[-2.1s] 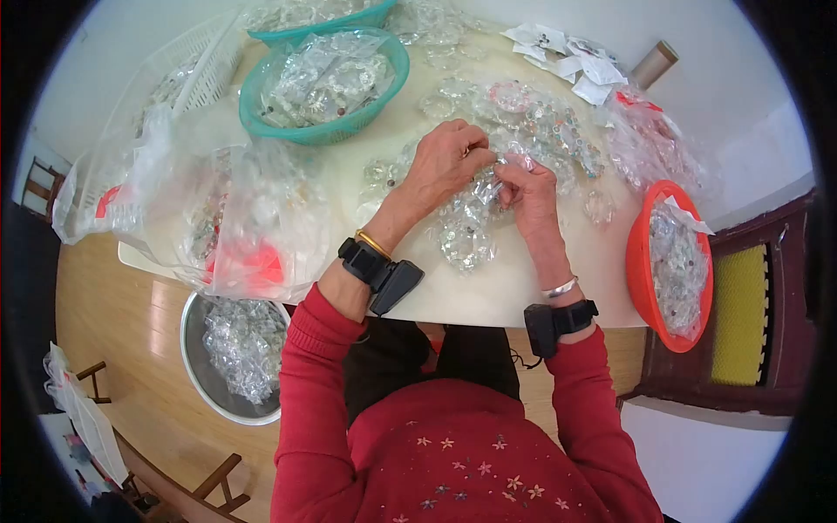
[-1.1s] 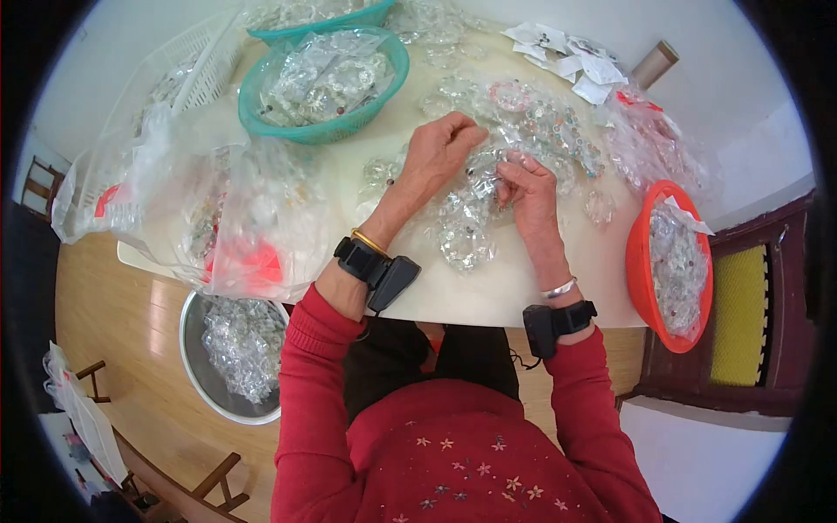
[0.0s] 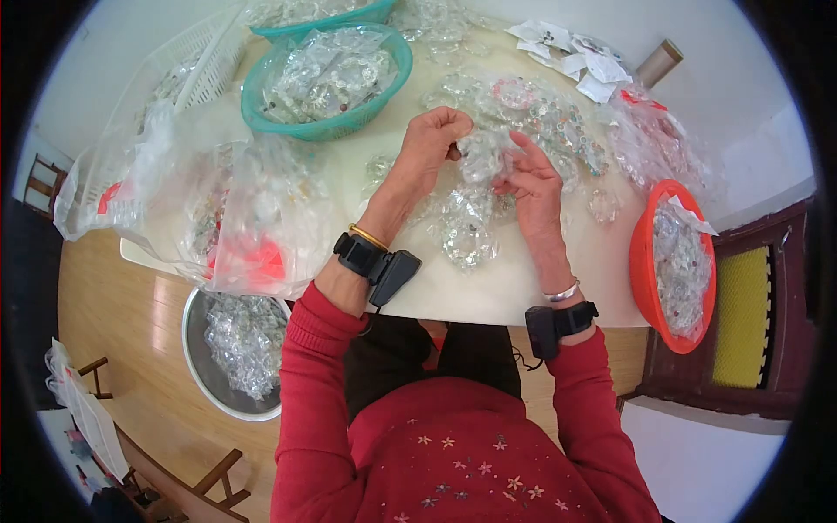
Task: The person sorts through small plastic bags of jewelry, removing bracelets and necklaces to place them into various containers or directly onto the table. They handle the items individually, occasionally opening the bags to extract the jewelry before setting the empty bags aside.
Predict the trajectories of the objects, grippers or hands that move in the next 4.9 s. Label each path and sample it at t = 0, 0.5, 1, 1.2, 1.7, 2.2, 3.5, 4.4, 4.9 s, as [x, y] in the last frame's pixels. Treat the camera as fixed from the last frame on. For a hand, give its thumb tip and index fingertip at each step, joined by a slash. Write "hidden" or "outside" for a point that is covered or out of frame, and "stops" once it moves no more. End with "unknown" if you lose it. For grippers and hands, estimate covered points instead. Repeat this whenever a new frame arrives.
left hand: [468, 122]/[472, 126] [483, 139]/[484, 135] [468, 116]/[476, 128] [474, 112]/[478, 124] [473, 129]/[470, 141] [472, 115]/[477, 127] [481, 133]/[483, 136] [487, 140]/[489, 142] [481, 135]/[484, 138]
right hand: [512, 170]/[509, 137] [516, 172]/[517, 138] [502, 157]/[502, 142] [509, 140]/[501, 140] [515, 137]/[502, 137] [508, 151]/[509, 133] [513, 148]/[501, 145] [503, 152]/[496, 145] [501, 158]/[492, 139]

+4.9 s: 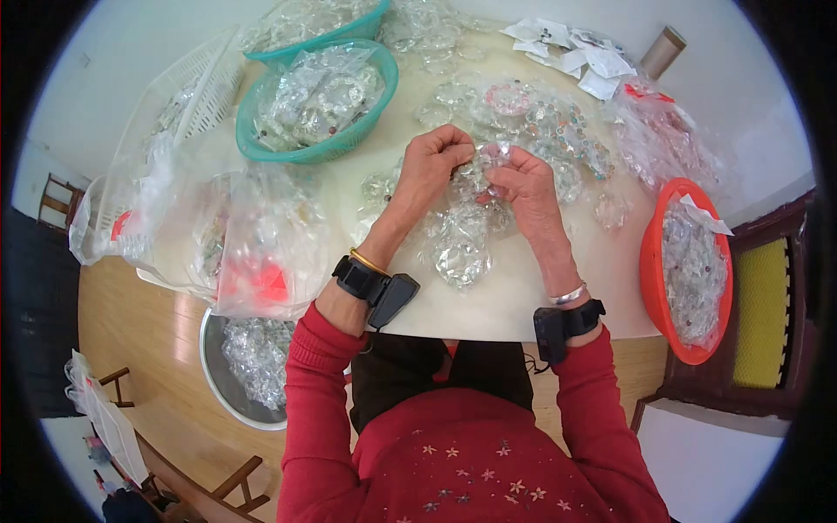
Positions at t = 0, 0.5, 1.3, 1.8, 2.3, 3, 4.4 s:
small plastic bag with clear bead bracelet with a dark bead: [479, 173] [482, 157] [496, 157] [490, 165] [493, 162] [504, 134] [499, 149]
left hand: [470, 148]/[474, 151] [465, 142]/[465, 142] [485, 163]/[472, 152] [480, 154]/[472, 148] [478, 153]/[472, 151] [484, 130]/[485, 139] [476, 133]/[481, 136]
right hand: [493, 171]/[484, 151] [501, 158]/[496, 152] [507, 155]/[504, 149] [503, 152]/[493, 152] [503, 154]/[496, 158] [532, 139]/[522, 136] [538, 137]/[519, 138]

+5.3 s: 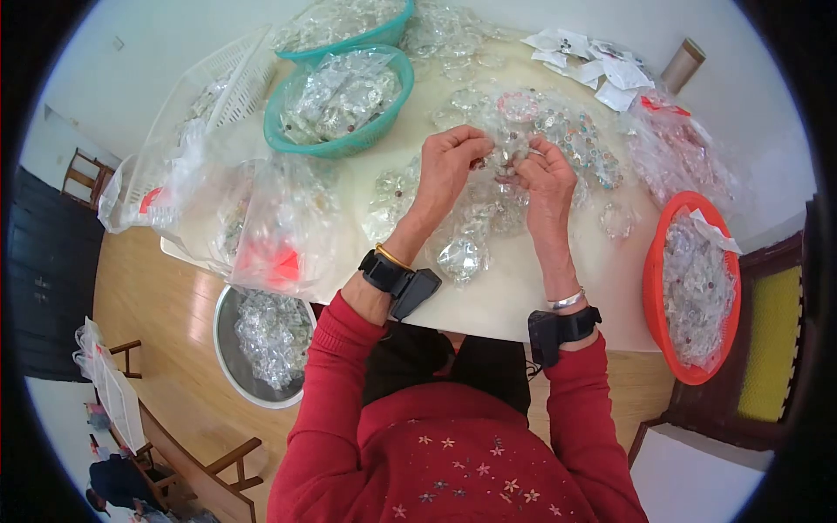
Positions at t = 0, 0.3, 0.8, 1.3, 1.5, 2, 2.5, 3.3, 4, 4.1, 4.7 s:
small plastic bag with clear bead bracelet with a dark bead: [504, 154] [501, 159] [491, 156] [498, 156] [484, 159] [485, 162] [507, 164] [504, 171] stops
left hand: [485, 141]/[490, 145] [482, 142]/[486, 148] [474, 137]/[483, 141] [480, 135]/[486, 138] [468, 129]/[474, 128] [473, 131]/[477, 138] [488, 146]/[491, 150] [490, 148]/[492, 152] [487, 147]/[487, 151] [492, 149]/[492, 152] [492, 152]/[490, 155]
right hand: [522, 164]/[526, 134] [530, 161]/[542, 119] [517, 155]/[519, 136] [527, 148]/[521, 147] [510, 151]/[502, 153] [509, 157]/[503, 159] [534, 147]/[529, 147] [523, 149]/[518, 154] [516, 149]/[510, 152] [520, 151]/[516, 155] [526, 144]/[521, 154]

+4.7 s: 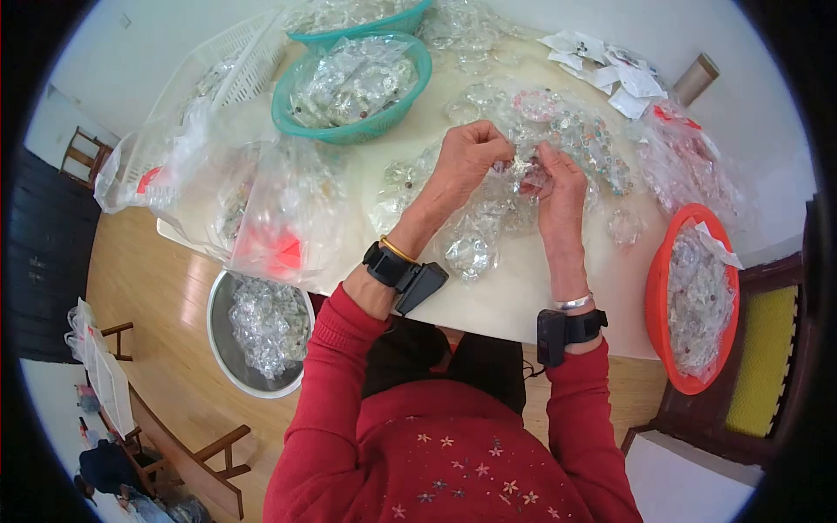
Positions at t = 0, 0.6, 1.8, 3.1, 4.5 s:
small plastic bag with clear bead bracelet with a dark bead: [522, 170] [519, 170] [492, 153] [496, 153] [511, 162]
left hand: [510, 150]/[508, 152] [507, 146]/[505, 150] [501, 135]/[498, 119] [486, 122]/[487, 119] [499, 166]/[498, 167]
right hand: [545, 144]/[538, 153] [543, 151]/[538, 156] [517, 164]/[514, 155] [534, 148]/[526, 143] [550, 158]/[558, 126]

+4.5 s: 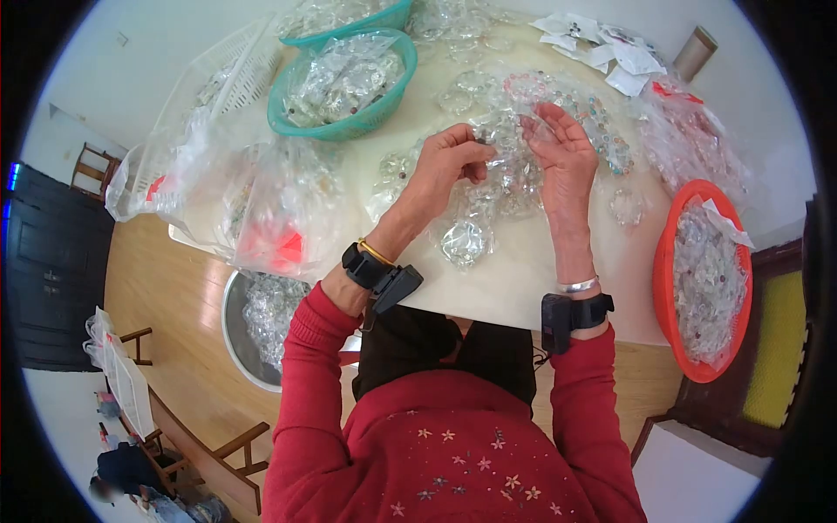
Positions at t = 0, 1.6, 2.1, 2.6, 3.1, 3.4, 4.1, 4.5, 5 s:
small plastic bag with clear bead bracelet with a dark bead: [505, 146] [646, 204] [702, 249] hidden hidden hidden hidden hidden hidden
small plastic bag with pink bead bracelet: [527, 88] [527, 88] [543, 95] [483, 103] [491, 90] [493, 117] [508, 117] [520, 132] [521, 133]
left hand: [487, 149]/[486, 151] [677, 210]/[670, 213] [563, 103]/[567, 84] [489, 126]/[484, 104] [488, 91]/[489, 84] [509, 119]/[512, 123] [484, 105]/[491, 101] [497, 113]/[503, 104] [497, 128]/[500, 122]
right hand: [537, 138]/[544, 105] [551, 158]/[553, 159] [548, 134]/[542, 130] [551, 136]/[548, 129] [549, 130]/[543, 123] [548, 125]/[547, 113] [548, 127]/[545, 126] [541, 131]/[545, 115] [550, 127]/[548, 121]

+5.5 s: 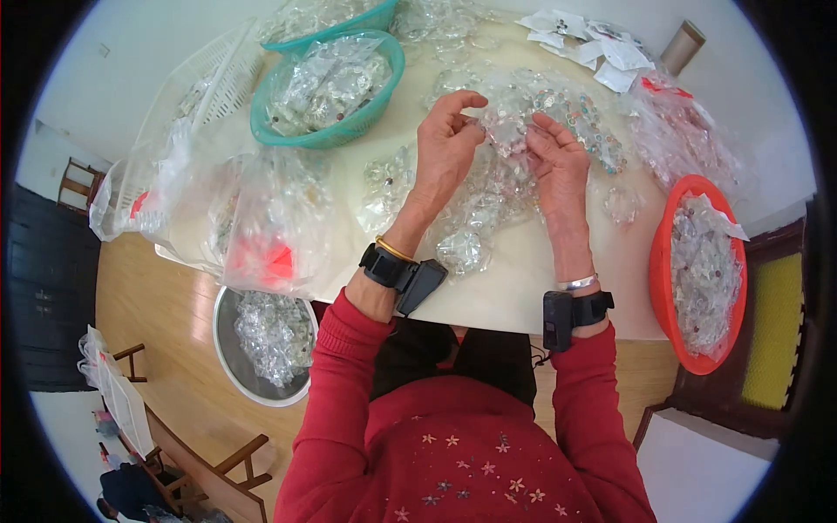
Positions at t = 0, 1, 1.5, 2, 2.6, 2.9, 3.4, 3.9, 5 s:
small plastic bag with pink bead bracelet: [507, 129] [505, 139] [510, 138] [574, 165] [701, 232] [690, 247] [690, 247] [702, 226] [679, 163]
left hand: [480, 132]/[484, 108] [488, 127]/[485, 113] [493, 122]/[490, 111] [555, 132]/[555, 116] [705, 225]/[714, 214] [647, 169]/[650, 156] [652, 188]/[657, 172] [703, 241]/[699, 228] [516, 90]/[506, 70]
right hand: [537, 128]/[534, 117] [527, 135]/[523, 133] [541, 129]/[533, 134] [549, 137]/[542, 127] [559, 126]/[540, 138] [557, 124]/[539, 135] [553, 136]/[535, 138] [543, 125]/[526, 138] [545, 129]/[530, 144]

